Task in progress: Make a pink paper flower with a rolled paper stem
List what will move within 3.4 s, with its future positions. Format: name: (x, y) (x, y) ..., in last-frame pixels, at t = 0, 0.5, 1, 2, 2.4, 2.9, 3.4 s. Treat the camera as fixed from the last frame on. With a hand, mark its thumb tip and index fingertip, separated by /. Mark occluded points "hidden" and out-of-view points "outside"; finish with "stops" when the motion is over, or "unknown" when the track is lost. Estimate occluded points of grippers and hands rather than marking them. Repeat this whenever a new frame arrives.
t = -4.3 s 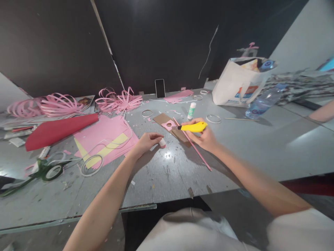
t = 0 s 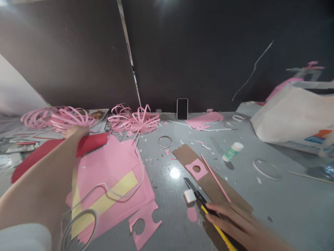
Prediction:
pink paper strip ball: (72, 119) (72, 119) (76, 108) (184, 157) (212, 194) (223, 214) (222, 208)
right hand: (244, 240)/(204, 217) (240, 233)/(201, 215) (239, 235)/(200, 215) (230, 232)/(202, 220) (227, 230)/(205, 226) (269, 200)/(254, 185) (273, 200)/(263, 171)

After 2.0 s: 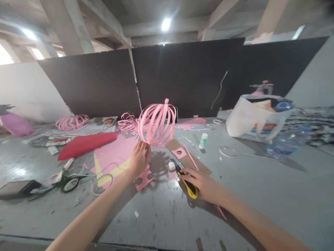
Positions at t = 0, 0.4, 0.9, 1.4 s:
pink paper strip ball: (158, 125) (172, 143) (177, 153) (178, 153)
left hand: (148, 148)/(149, 150) (151, 156)/(152, 160) (152, 161)/(153, 165) (153, 161)/(153, 164)
right hand: (197, 186)/(179, 179) (192, 181)/(179, 180) (208, 155)/(205, 152) (208, 154)/(209, 143)

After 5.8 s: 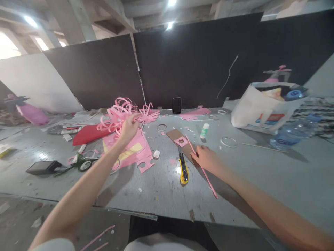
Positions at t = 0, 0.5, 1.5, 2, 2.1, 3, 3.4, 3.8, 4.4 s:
loose pink paper strip ball: (118, 116) (143, 142) (146, 146) (146, 146) (146, 146) (142, 143) stops
rolled pink paper stem: (200, 163) (199, 158) (198, 145) (198, 149) (198, 150) (194, 146) stops
left hand: (136, 124)/(141, 115) (162, 148)/(168, 137) (128, 131)/(130, 124) (133, 136)/(133, 133) (132, 136)/(133, 134) (155, 145)/(160, 143) (176, 170)/(180, 168) (165, 169)/(169, 168) (170, 163)/(169, 164)

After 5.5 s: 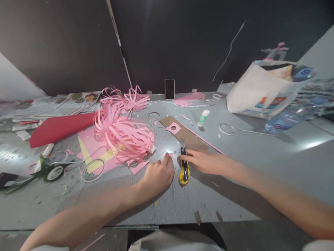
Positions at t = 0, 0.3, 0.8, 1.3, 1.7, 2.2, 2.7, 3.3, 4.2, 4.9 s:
yellow utility knife: (184, 165) (181, 168) (189, 163) (197, 154) (205, 146) (201, 149) (201, 147) (196, 147) (205, 161) (205, 162)
loose pink paper strip ball: (131, 141) (131, 141) (131, 141) (131, 141) (131, 141) (135, 139) (138, 138) (142, 140) (146, 138) (146, 138)
left hand: (170, 168)/(170, 160) (167, 168)/(168, 163) (145, 148)/(144, 149) (147, 149)/(148, 150) (145, 151)/(142, 149) (148, 158)/(148, 144) (146, 156)/(154, 143) (160, 161)/(163, 156) (165, 166)/(170, 160) (165, 166)/(171, 160)
right hand: (197, 160)/(179, 159) (192, 158)/(182, 160) (192, 162)/(186, 159) unknown

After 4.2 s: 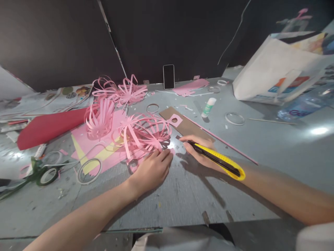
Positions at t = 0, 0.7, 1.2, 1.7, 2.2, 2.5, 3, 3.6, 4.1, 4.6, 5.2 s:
right hand: (185, 144)/(181, 141) (185, 149)/(180, 146) (182, 152)/(179, 153) (182, 152)/(178, 153) (183, 150)/(178, 152) (183, 151)/(178, 153) (183, 151)/(178, 152) (183, 151)/(179, 154) stops

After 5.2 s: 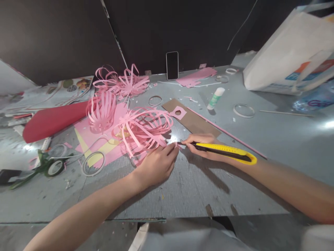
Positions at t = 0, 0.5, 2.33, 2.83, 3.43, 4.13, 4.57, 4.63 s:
yellow utility knife: (221, 152) (222, 152) (225, 154) (225, 154) (227, 159) (226, 157) stops

